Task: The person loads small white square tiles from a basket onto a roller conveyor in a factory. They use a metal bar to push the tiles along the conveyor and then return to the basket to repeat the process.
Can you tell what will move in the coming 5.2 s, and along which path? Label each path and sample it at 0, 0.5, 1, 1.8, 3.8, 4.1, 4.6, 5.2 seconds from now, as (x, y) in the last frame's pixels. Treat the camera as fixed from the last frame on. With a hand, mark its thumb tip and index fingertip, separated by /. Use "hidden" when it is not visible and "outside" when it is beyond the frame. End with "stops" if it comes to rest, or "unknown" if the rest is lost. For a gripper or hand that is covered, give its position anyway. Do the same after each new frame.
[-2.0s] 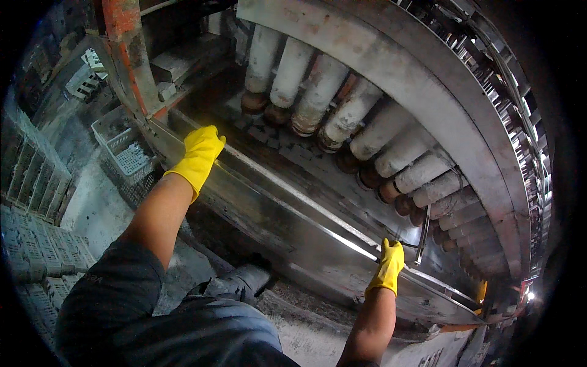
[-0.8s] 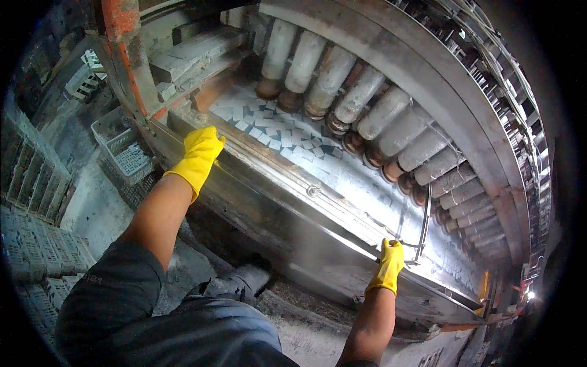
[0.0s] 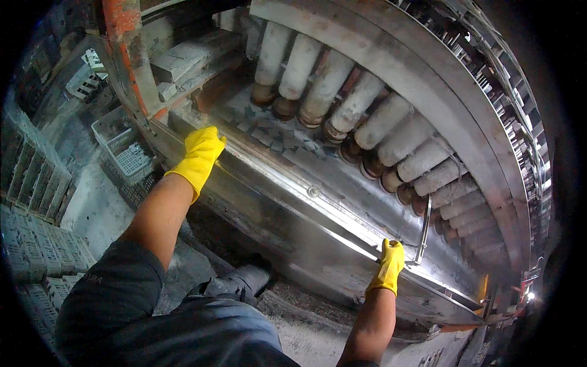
left hand: (223, 137)/(213, 134) (226, 136)/(216, 131) (225, 135)/(215, 130) (226, 130)/(217, 125) (220, 133)/(211, 128) (218, 132)/(209, 127) (237, 143)/(229, 137) (240, 144)/(231, 137)
right hand: (385, 239)/(389, 246) (386, 235)/(392, 240) (386, 234)/(391, 239) (386, 224)/(391, 229) (387, 234)/(393, 237) stops

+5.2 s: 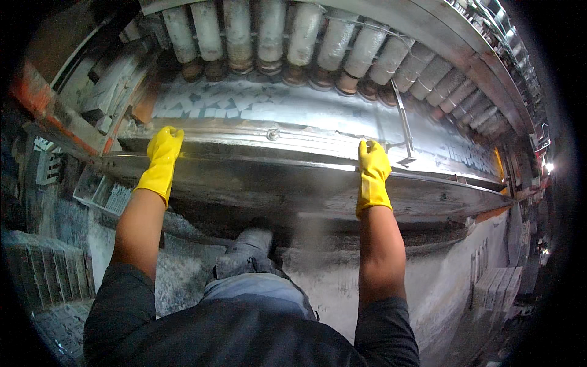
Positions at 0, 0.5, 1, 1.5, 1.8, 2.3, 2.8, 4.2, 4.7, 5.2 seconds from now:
right hand: (363, 142)/(370, 143) (354, 146)/(365, 144) (351, 146)/(370, 142) (352, 151)/(363, 148) (349, 152)/(362, 149) (352, 148)/(366, 147) (354, 146)/(367, 145) (358, 149)/(369, 149) stops

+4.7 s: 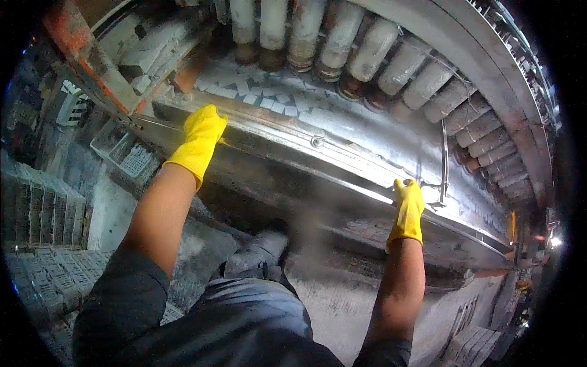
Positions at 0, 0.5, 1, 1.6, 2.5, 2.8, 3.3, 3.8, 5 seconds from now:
left hand: (224, 116)/(213, 112) (226, 116)/(214, 113) (225, 116)/(214, 111) (226, 117)/(213, 111) (225, 113)/(213, 107) (220, 109)/(210, 105) (214, 107)/(206, 103) (213, 103)/(201, 96) (221, 109)/(209, 102)
right hand: (398, 181)/(409, 182) (397, 181)/(408, 183) (398, 180)/(408, 182) (397, 179)/(407, 181) (396, 176)/(405, 180) (398, 174)/(412, 175) (395, 170)/(409, 170) (395, 166)/(402, 172) (400, 172)/(409, 176)

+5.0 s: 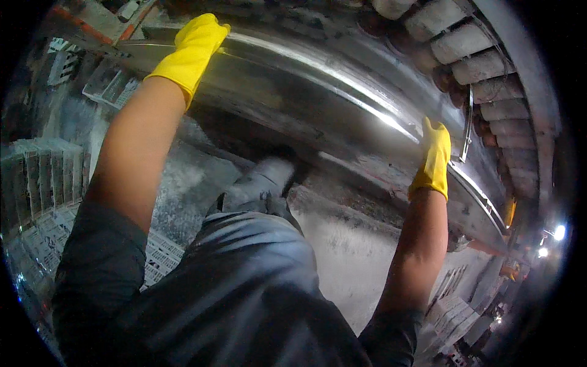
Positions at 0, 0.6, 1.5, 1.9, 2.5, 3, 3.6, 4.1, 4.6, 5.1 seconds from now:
left hand: (226, 27)/(212, 21) (234, 33)/(217, 25) (231, 32)/(216, 26) (235, 29)/(218, 22) (220, 29)/(206, 24) (218, 28)/(204, 25) (214, 27)/(202, 21) (207, 16)/(201, 14) (213, 33)/(205, 29) (234, 31)/(228, 32)
right hand: (427, 116)/(434, 123) (426, 123)/(432, 129) (426, 121)/(431, 127) (428, 123)/(435, 128) (424, 118)/(434, 122) (426, 118)/(431, 125) (419, 123)/(426, 123) (425, 111)/(426, 111) (418, 115)/(424, 117) (428, 116)/(433, 123)

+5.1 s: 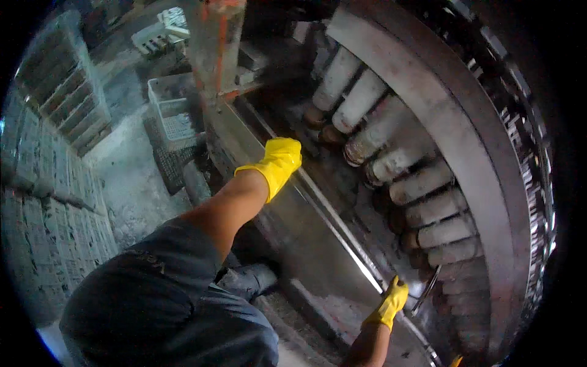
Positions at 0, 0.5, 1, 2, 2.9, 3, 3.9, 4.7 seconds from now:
left hand: (296, 154)/(291, 151) (301, 155)/(296, 154) (303, 153)/(294, 142) (296, 152)/(288, 142) (295, 155)/(288, 143) (294, 155)/(287, 143) (293, 137)/(287, 129) (331, 238)/(348, 225)
right hand: (394, 277)/(396, 283) (396, 279)/(393, 288) (398, 280)/(399, 285) (395, 281)/(396, 287) (396, 280)/(397, 284) (395, 280)/(396, 284) (314, 309)/(328, 308) (256, 343)/(257, 340)

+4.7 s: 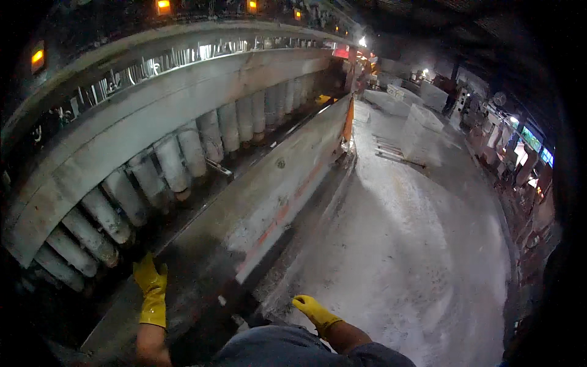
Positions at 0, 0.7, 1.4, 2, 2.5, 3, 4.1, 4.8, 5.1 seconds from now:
left hand: (162, 268)/(149, 255) (124, 313)/(109, 301) (123, 311)/(109, 304) (203, 238)/(184, 216) (251, 191)/(244, 170) (285, 163)/(280, 146) (298, 142)/(291, 128) (337, 111)/(334, 102) (341, 107)/(339, 98)
right hand: (293, 303)/(294, 301) (332, 356)/(340, 357) (342, 341)/(344, 342) (368, 295)/(365, 298) (369, 320)/(370, 324) (377, 242)/(375, 245) (396, 196)/(396, 200) (408, 186)/(406, 190) (402, 180)/(402, 184)

